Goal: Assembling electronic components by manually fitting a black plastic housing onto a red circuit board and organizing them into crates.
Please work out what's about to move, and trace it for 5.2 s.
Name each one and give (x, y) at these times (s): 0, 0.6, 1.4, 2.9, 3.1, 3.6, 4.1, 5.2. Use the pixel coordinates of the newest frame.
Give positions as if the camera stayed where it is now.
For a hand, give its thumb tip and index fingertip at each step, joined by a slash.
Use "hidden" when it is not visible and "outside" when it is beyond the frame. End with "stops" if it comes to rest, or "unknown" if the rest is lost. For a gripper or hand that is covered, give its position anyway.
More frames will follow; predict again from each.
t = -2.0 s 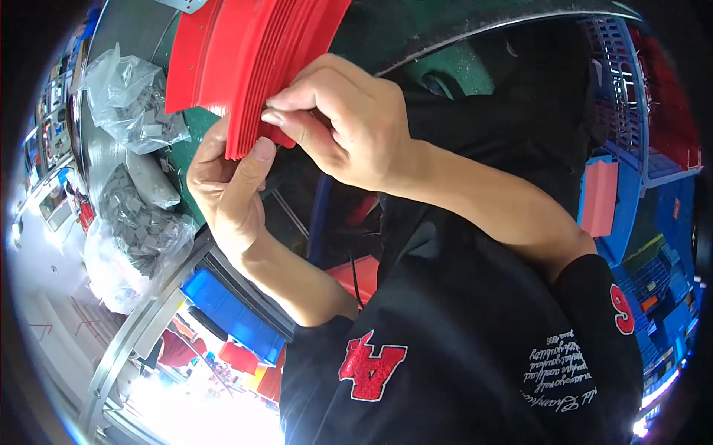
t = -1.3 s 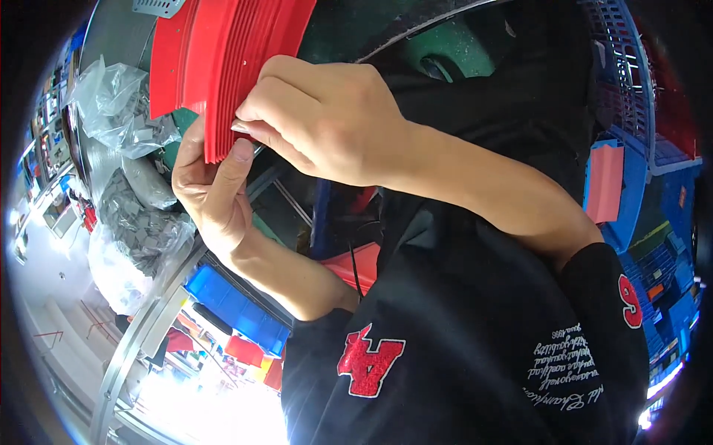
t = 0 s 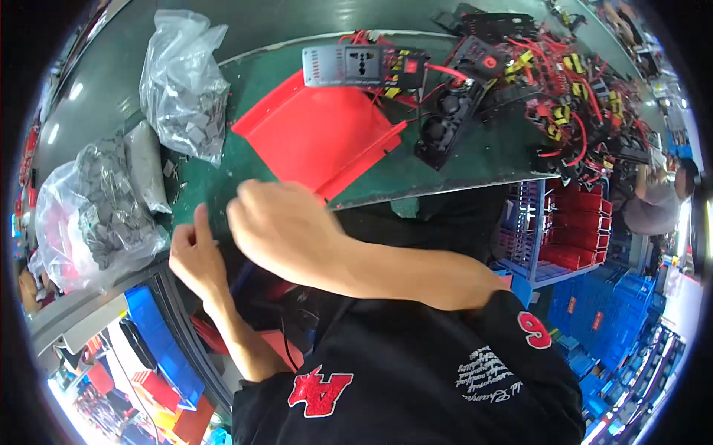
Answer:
red ribbed metal housing: (317, 136) (317, 136) (317, 136) (287, 141) (287, 141) (291, 144) (276, 145) (289, 130)
red circuit board with black end panels: (401, 73) (402, 81) (416, 59) (402, 193) (405, 191) (396, 187) (395, 189) (352, 155)
left hand: (198, 211)/(199, 227) (360, 78)/(368, 36) outside (276, 181)/(261, 188) (276, 180)/(261, 189) (281, 182)/(265, 190) (282, 189)/(264, 196) (300, 182)/(296, 172)
right hand: (252, 226)/(256, 218) (420, 128)/(420, 118) (469, 112)/(439, 67) (416, 245)/(411, 210) (420, 241)/(420, 201) (411, 234)/(405, 199) (411, 244)/(404, 230) (372, 168)/(370, 172)

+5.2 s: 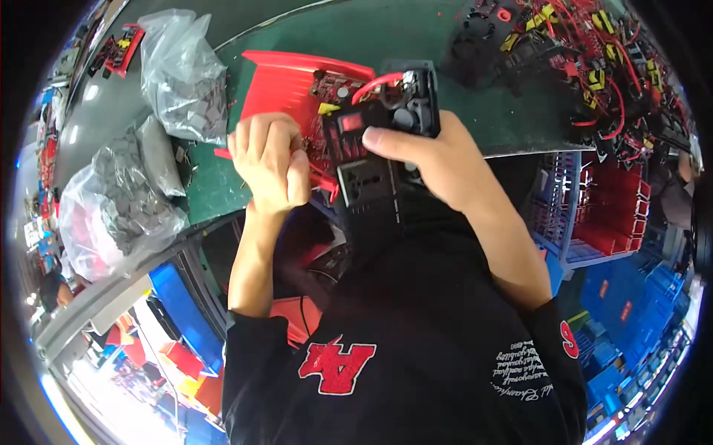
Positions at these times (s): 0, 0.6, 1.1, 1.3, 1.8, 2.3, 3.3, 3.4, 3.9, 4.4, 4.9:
red ribbed metal housing: (284, 100) (278, 110) (273, 100) (276, 104) (266, 100) (255, 97) (280, 120) (276, 118) outside hidden hidden
red circuit board with black end panels: (356, 120) (298, 182) (351, 220) (391, 194) (463, 158) (647, 163) (271, 35) (268, 63) outside hidden hidden
left hand: (303, 152)/(298, 143) (348, 178)/(348, 177) (353, 163)/(320, 133) (351, 175)/(325, 143) (350, 149)/(333, 147) (324, 133)/(310, 126) (289, 156)/(298, 164) (262, 133)/(296, 131) outside outside outside
right hand: (373, 134)/(377, 138) (401, 94)/(387, 106) (378, 45)/(361, 69) (374, 41)/(355, 61) (378, 51)/(355, 63) (366, 77)/(348, 89) (354, 110)/(376, 78) (370, 119)/(401, 72) (522, 38)/outside outside unknown

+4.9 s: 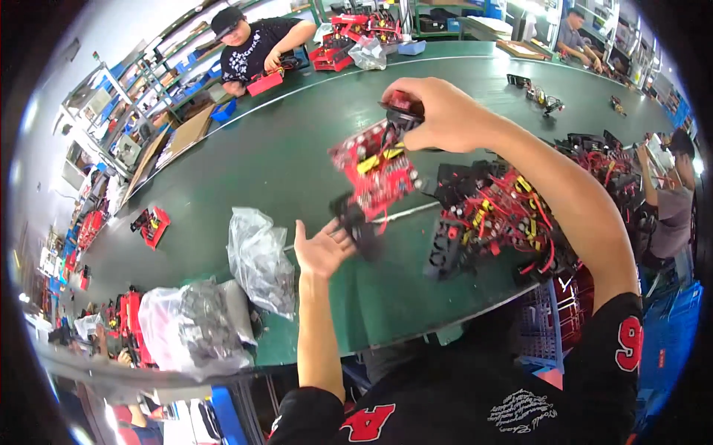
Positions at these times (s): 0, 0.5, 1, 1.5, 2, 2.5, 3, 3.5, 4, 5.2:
red circuit board with dark end panels: (377, 169) (373, 320) (356, 311) (377, 311) (379, 309) (444, 318) (571, 323) (549, 396) (609, 371) (537, 330)
red ribbed metal housing: hidden hidden hidden hidden hidden hidden hidden (556, 259) (570, 326) (353, 308)
left hand: (303, 214)/(350, 214) (317, 338)/(339, 327) (327, 267)/(312, 288) (368, 310)/(342, 269) (362, 318)/(346, 288) (447, 332)/(413, 314) (562, 329)/(556, 314) (557, 278)/(554, 273) (552, 372)/(554, 368) (321, 309)/(308, 314)
right hand: (410, 135)/(397, 104) (408, 301)/(414, 266) (379, 324)/(391, 296) (385, 320)/(394, 306) (391, 332)/(391, 321) (464, 356)/(453, 326) (566, 362)/(565, 339) (556, 416)/(550, 409) (610, 365)/(604, 369) (570, 366)/(563, 379)

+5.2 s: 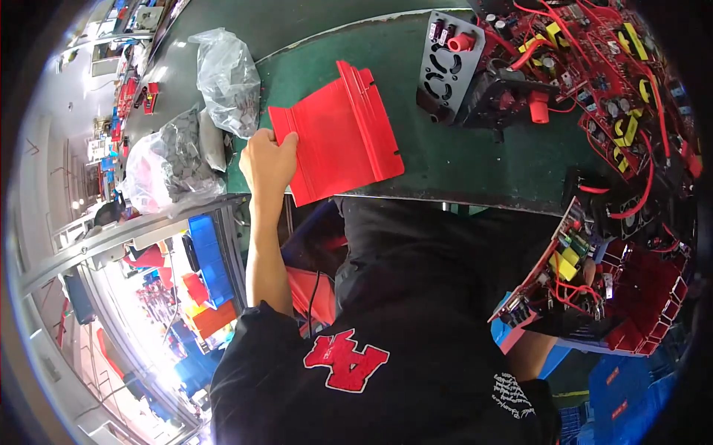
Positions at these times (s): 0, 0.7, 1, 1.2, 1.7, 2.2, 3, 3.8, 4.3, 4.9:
red circuit board with dark end panels: (563, 276) (510, 285) (460, 289) (459, 278) (447, 264) (438, 252) (374, 195) (372, 198) (411, 172) (421, 160)
red ribbed metal housing: (338, 136) (359, 127) (360, 136) (345, 123) (345, 118) (338, 121) (329, 126) (330, 124) (329, 114) (320, 116)
left hand: (291, 135)/(279, 139) (314, 79)/(300, 68) (368, 81)/(374, 68) (339, 65)/(348, 55) (316, 69)/(320, 58) (312, 55)/(325, 53) (316, 154)/(315, 161) (312, 154)/(313, 161) (309, 166)/(303, 167) (304, 169)/(299, 171)
right hand: (559, 354)/(541, 362) (562, 311)/(555, 296) (527, 353)/(524, 316) (502, 341)/(526, 296) (497, 328)/(521, 263) (490, 316)/(512, 258) (412, 238)/(441, 192) (389, 240)/(420, 194) (382, 246)/(405, 199) (379, 249)/(403, 204)

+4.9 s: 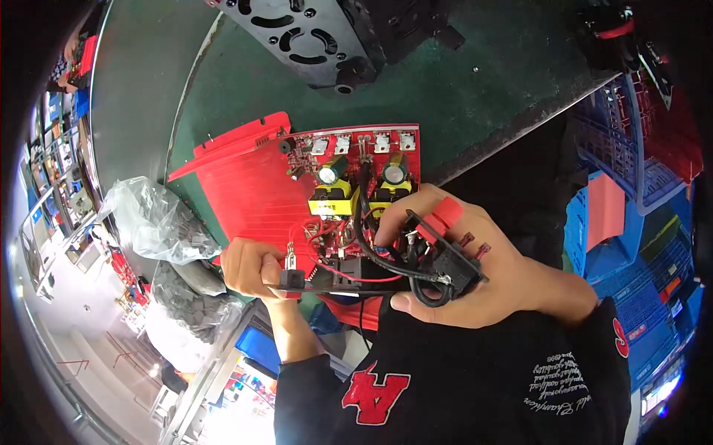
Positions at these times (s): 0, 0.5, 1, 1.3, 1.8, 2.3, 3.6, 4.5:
red circuit board with dark end panels: (354, 200) (283, 252) (215, 242) (231, 176) (157, 51) hidden hidden hidden
red ribbed metal housing: (247, 189) (246, 187) (224, 240) (231, 175) (155, 64) (91, 45) stops
red circuit board with black end panels: hidden hidden hidden hidden hidden hidden (441, 240) (617, 242)
left hand: (277, 253)/(276, 256) (285, 250)/(273, 243) (249, 261)/(250, 259) (258, 199)/(294, 176) (171, 34)/(200, 15) (106, 67)/(152, 15) (380, 229)/(344, 193) (596, 59)/(588, 54)
right hand: (408, 302)/(396, 233) (365, 272)/(362, 211) (291, 219)/(285, 138) (73, 84)/(126, 21) unknown

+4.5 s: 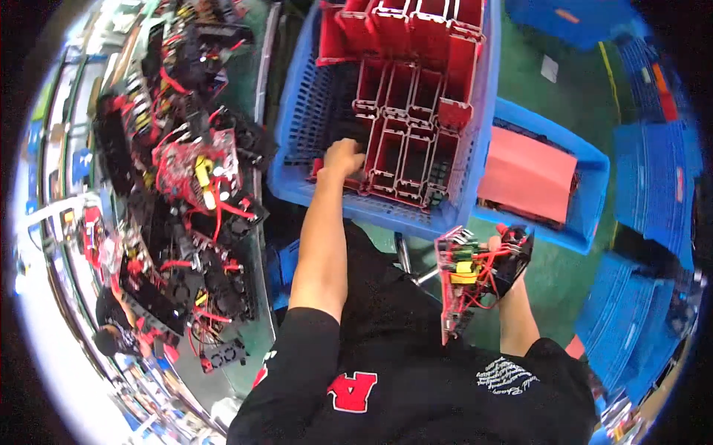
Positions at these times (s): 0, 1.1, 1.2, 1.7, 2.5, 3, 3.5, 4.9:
red circuit board with black end panels: (470, 278) (365, 341) (332, 361) (334, 379) (310, 369) (328, 371) (307, 389) (268, 405)
red ribbed metal housing: (338, 176) (261, 421) (266, 407) (283, 395) (271, 391) (270, 385) (266, 398) (269, 389)
left hand: (359, 147)/(357, 147) (295, 442)/outside (298, 415)/(294, 416) (294, 414)/(290, 418) (245, 390)/(233, 392) (243, 386)/(235, 381) (241, 397)/(237, 392) (279, 406)/(282, 405)
right hand: (511, 254)/(493, 226) (346, 292)/(339, 323) (304, 318)/(301, 351) (312, 323)/(311, 352) (321, 371)/(290, 334) (347, 378)/(311, 329) (338, 395)/(306, 353) (294, 403)/(277, 378)

